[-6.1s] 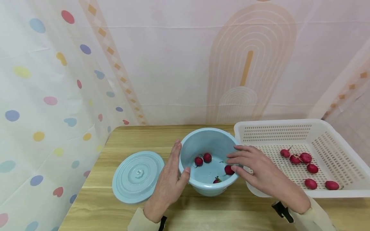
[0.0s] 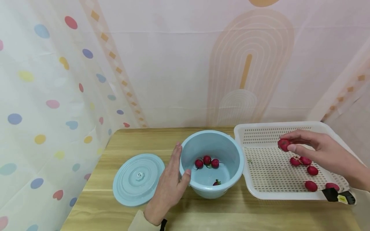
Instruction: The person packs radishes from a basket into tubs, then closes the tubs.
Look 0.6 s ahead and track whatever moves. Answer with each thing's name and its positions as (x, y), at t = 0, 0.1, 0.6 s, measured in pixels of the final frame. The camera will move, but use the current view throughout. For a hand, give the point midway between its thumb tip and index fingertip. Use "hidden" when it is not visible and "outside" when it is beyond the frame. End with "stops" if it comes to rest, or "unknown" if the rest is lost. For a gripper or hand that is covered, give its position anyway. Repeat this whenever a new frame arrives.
red radish: (284, 144) (283, 144) (275, 149)
right hand: (275, 143) (274, 143) (267, 149)

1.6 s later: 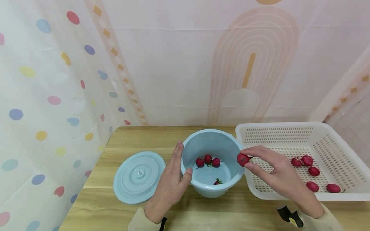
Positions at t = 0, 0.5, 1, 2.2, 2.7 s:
red radish: (243, 159) (230, 165) (227, 176) stops
right hand: (234, 161) (221, 165) (227, 169) (287, 152) (284, 151)

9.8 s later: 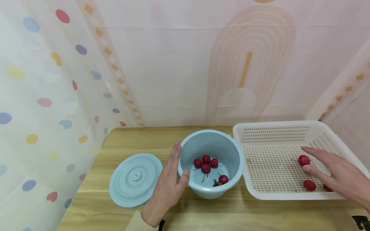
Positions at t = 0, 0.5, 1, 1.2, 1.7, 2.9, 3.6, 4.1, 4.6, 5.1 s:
red radish: (309, 185) (309, 185) (309, 185) (309, 185) (309, 185) (311, 172) (312, 161) (306, 157) (292, 153) (271, 152)
right hand: (293, 157) (302, 166) (301, 173) (300, 176) (295, 180) (300, 171) (302, 159) (296, 154) (283, 151) (263, 155)

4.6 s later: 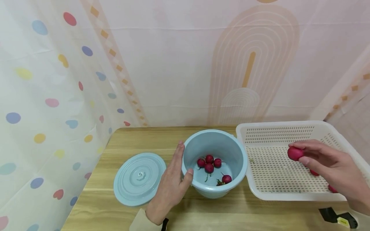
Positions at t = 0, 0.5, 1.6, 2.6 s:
red radish: (295, 153) (274, 153) (235, 161) hidden
right hand: (287, 151) (266, 155) (224, 162) (238, 165)

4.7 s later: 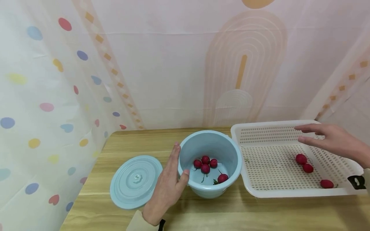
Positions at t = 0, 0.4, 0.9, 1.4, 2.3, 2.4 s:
red radish: (301, 159) (301, 159) (301, 159) (301, 158) (294, 156) (295, 153)
right hand: (287, 134) (290, 139) (288, 147) (286, 154) (281, 154) (282, 152)

